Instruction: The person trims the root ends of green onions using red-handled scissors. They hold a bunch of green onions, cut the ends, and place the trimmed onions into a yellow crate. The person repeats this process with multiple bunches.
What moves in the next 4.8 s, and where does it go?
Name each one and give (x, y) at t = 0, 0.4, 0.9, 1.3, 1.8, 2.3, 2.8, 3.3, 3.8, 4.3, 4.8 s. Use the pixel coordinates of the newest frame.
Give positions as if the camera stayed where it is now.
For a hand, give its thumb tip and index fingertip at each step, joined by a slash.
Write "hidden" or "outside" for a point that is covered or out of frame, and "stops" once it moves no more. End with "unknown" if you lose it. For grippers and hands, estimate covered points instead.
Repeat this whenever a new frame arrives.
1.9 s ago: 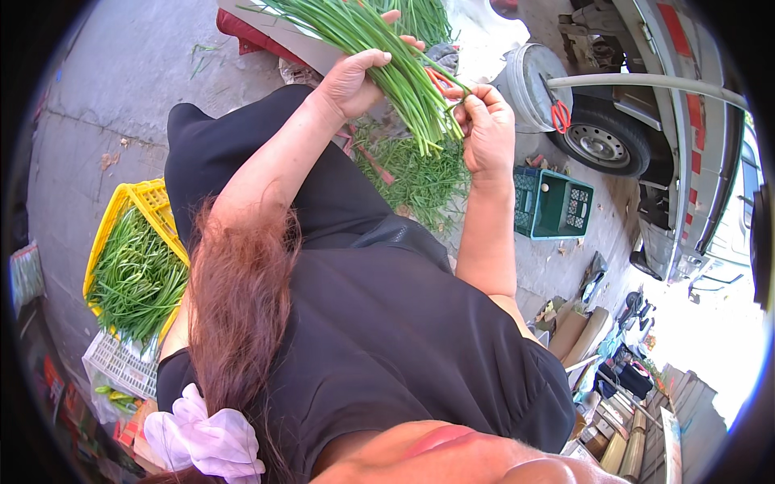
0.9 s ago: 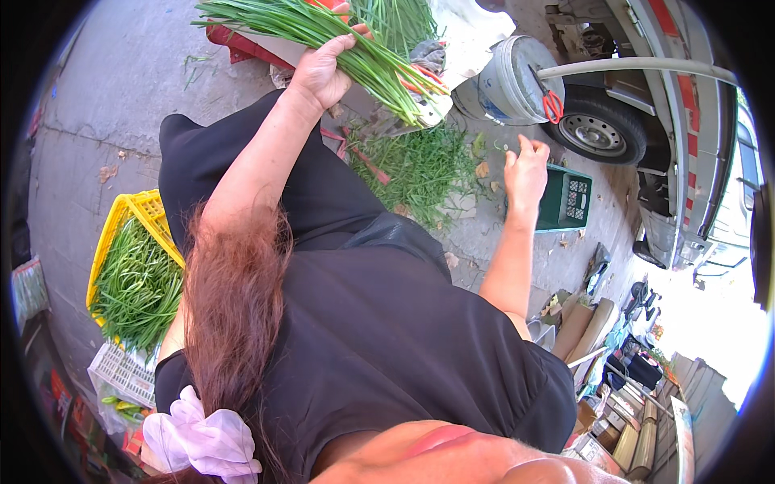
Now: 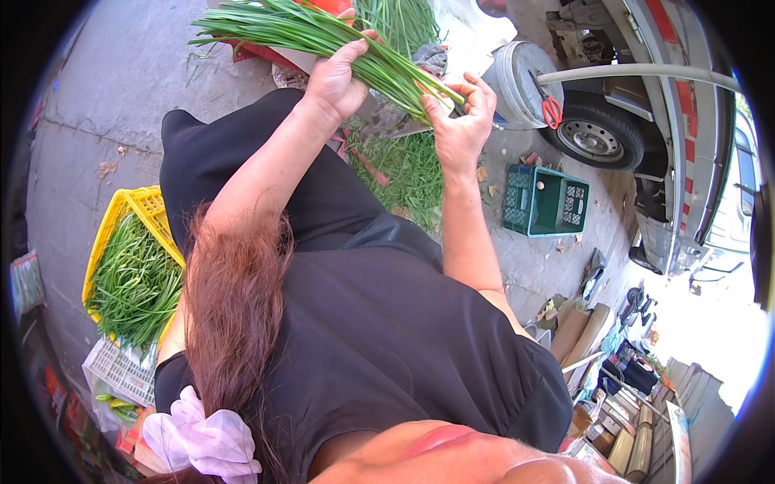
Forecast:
bunch of green onions: (337, 39) (341, 41) (352, 46) (352, 46) (333, 38) (353, 47) (341, 40) (339, 40) (363, 55) (369, 44) (368, 55)
left hand: (365, 44)/(352, 15) (369, 49)/(356, 18) (370, 51)/(366, 26) (374, 51)/(371, 25) (348, 37)/(359, 30) (374, 52)/(370, 28) (351, 37)/(365, 31) (354, 40)/(368, 33) (364, 33)/(377, 31) (376, 46)/(405, 48) (389, 66)/(377, 33)
right hand: (426, 96)/(449, 88) (432, 89)/(449, 86) (441, 96)/(450, 93) (449, 100)/(459, 98) (491, 121)/(499, 104) (446, 108)/(440, 95) (477, 132)/(482, 110) (476, 137)/(471, 133) (418, 106)/(415, 98) (416, 84)/(417, 84) (466, 83)/(465, 81)

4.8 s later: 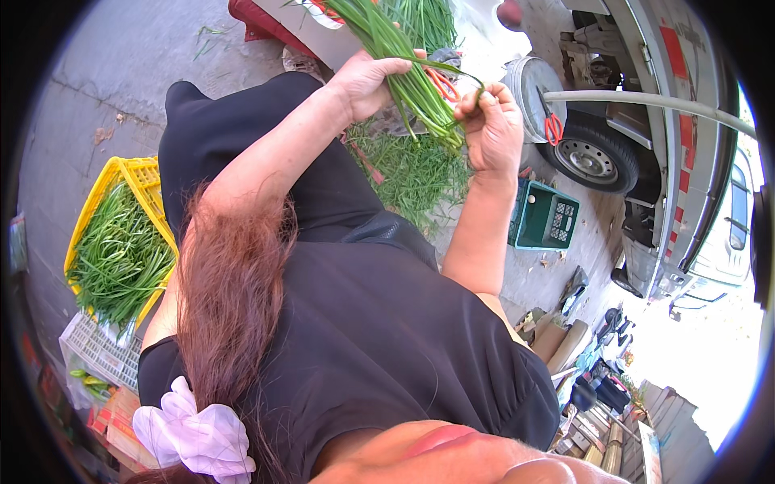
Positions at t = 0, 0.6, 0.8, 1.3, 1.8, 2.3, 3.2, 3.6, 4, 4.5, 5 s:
bunch of green onions: (390, 51) (371, 34) (379, 39) (373, 37) (377, 37) (378, 38) (381, 37) (393, 45) stops
left hand: (410, 64)/(401, 30) (383, 34)/(392, 25) (390, 39)/(399, 31) (392, 37)/(395, 32) (403, 47)/(397, 25) (406, 53)/(396, 21) (400, 54)/(407, 25) (407, 63)/(425, 34) (406, 48)/(414, 34) (410, 49)/(412, 34) (413, 50)/(412, 36)
right hand: (483, 92)/(483, 90) (492, 144)/(501, 136) (459, 119)/(469, 116) (489, 132)/(493, 127) (461, 116)/(464, 114) (449, 111)/(456, 104) (477, 100)/(481, 98) (459, 101)/(468, 96) (489, 104)/(491, 104) (477, 111)/(484, 100) (468, 107)/(472, 105)

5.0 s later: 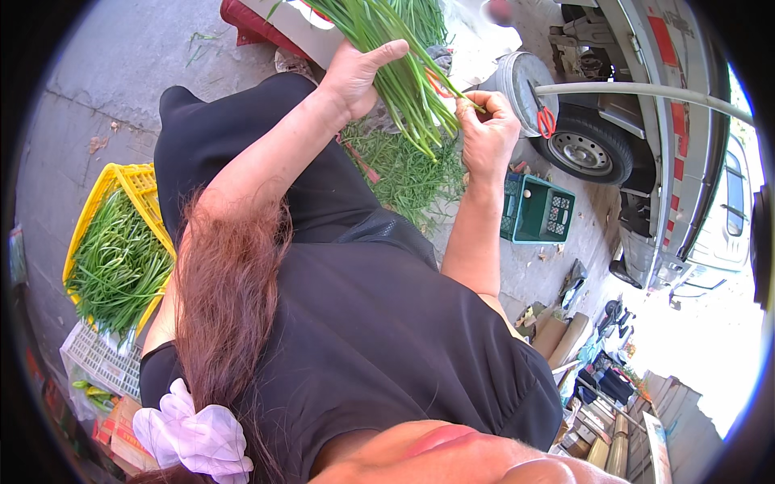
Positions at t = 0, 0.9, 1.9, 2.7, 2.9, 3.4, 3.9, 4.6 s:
bunch of green onions: (379, 42) (378, 47) (351, 30) (341, 25) (353, 33) (371, 42) (378, 46) (372, 43)
left hand: (404, 46)/(403, 33) (405, 52)/(400, 39) (354, 17)/(358, 15) (340, 8)/(352, 6) (364, 19)/(371, 15) (378, 45)/(399, 28) (388, 59)/(414, 32) (389, 46)/(401, 29)
right hand: (460, 100)/(463, 99) (438, 100)/(441, 96) (485, 146)/(487, 139) (416, 104)/(426, 95) (446, 87)/(465, 78) (429, 89)/(429, 75) (409, 88)/(416, 84) (455, 84)/(455, 81)

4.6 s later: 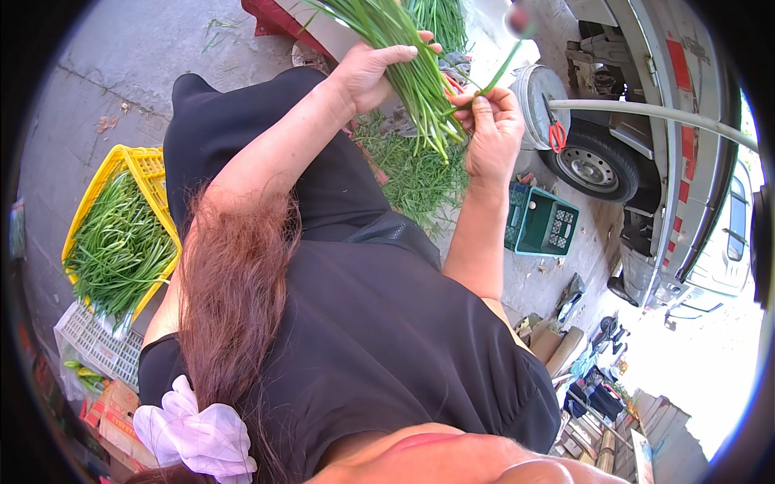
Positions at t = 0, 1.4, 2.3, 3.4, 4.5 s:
left hand: (415, 50)/(427, 35) (402, 47)/(421, 28) (411, 54)/(427, 36) (406, 54)/(437, 59) (430, 61)/(430, 51)
right hand: (477, 95)/(477, 91) (480, 122)/(483, 119) (455, 123)/(457, 116) (432, 77)/(435, 69) (464, 83)/(464, 85)

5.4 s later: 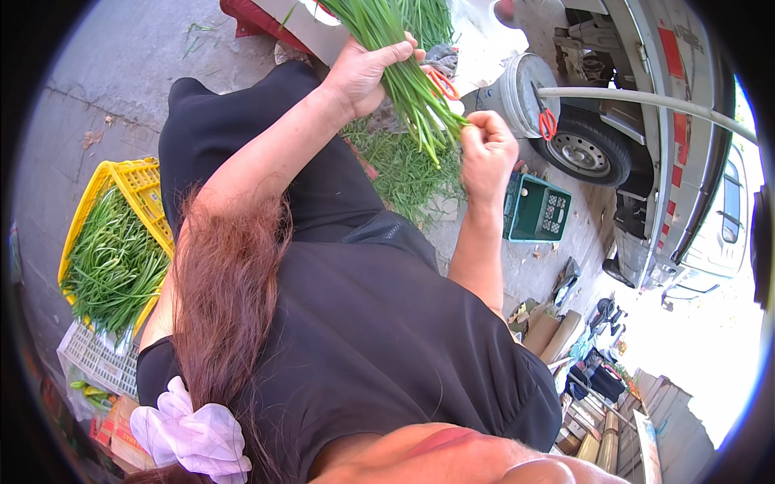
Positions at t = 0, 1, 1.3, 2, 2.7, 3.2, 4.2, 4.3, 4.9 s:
bunch of green onions: (387, 46) (390, 48) (396, 49) (379, 42) (390, 51) (379, 43) (459, 49) (458, 53) (406, 50)
left hand: (409, 45)/(412, 38) (407, 52)/(421, 46) (412, 55)/(427, 48) (386, 30)/(401, 26) (409, 56)/(417, 40) (391, 37)/(405, 31) (403, 16)/(406, 24) (396, 25)/(396, 36) (397, 57)/(418, 48)
right hand: (470, 126)/(468, 126) (450, 73)/(448, 73) (434, 86)/(433, 75) (498, 139)/(493, 133) (441, 86)/(447, 85) (494, 128)/(490, 127) (432, 104)/(422, 90) (443, 99)/(428, 85) (435, 87)/(425, 73)

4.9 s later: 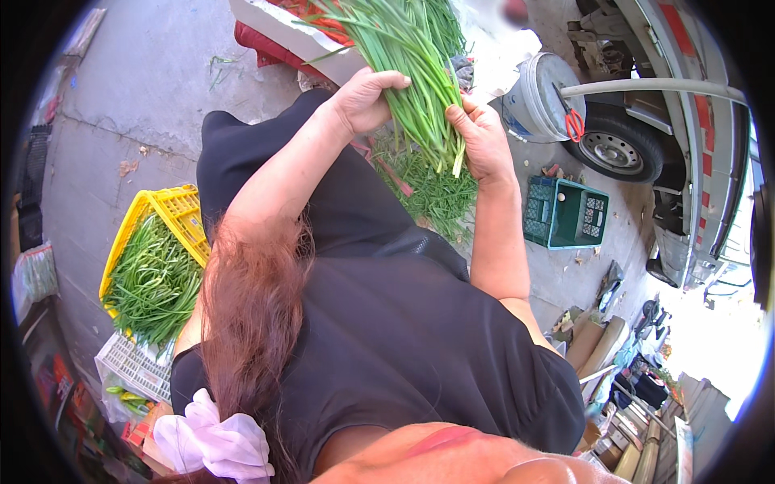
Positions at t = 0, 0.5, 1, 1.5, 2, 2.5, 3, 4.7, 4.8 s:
bunch of green onions: (414, 70) (410, 79) (425, 87) (402, 60) (414, 75) (407, 69) (397, 62) (399, 75) (400, 75)
left hand: (405, 78)/(427, 66) (395, 80)/(445, 71) (426, 93)/(458, 79) (408, 57)/(431, 45) (414, 64)/(438, 52) (410, 60)/(427, 48) (394, 54)/(404, 33) (420, 80)/(420, 45) (422, 82)/(418, 45)
right hand: (447, 104)/(437, 91) (448, 111)/(437, 118) (450, 152)/(449, 145) (520, 183)/(523, 183) (481, 155)/(482, 145) (495, 159)/(499, 158) (491, 155)/(506, 145) (440, 140)/(447, 136) (446, 137)/(453, 130)

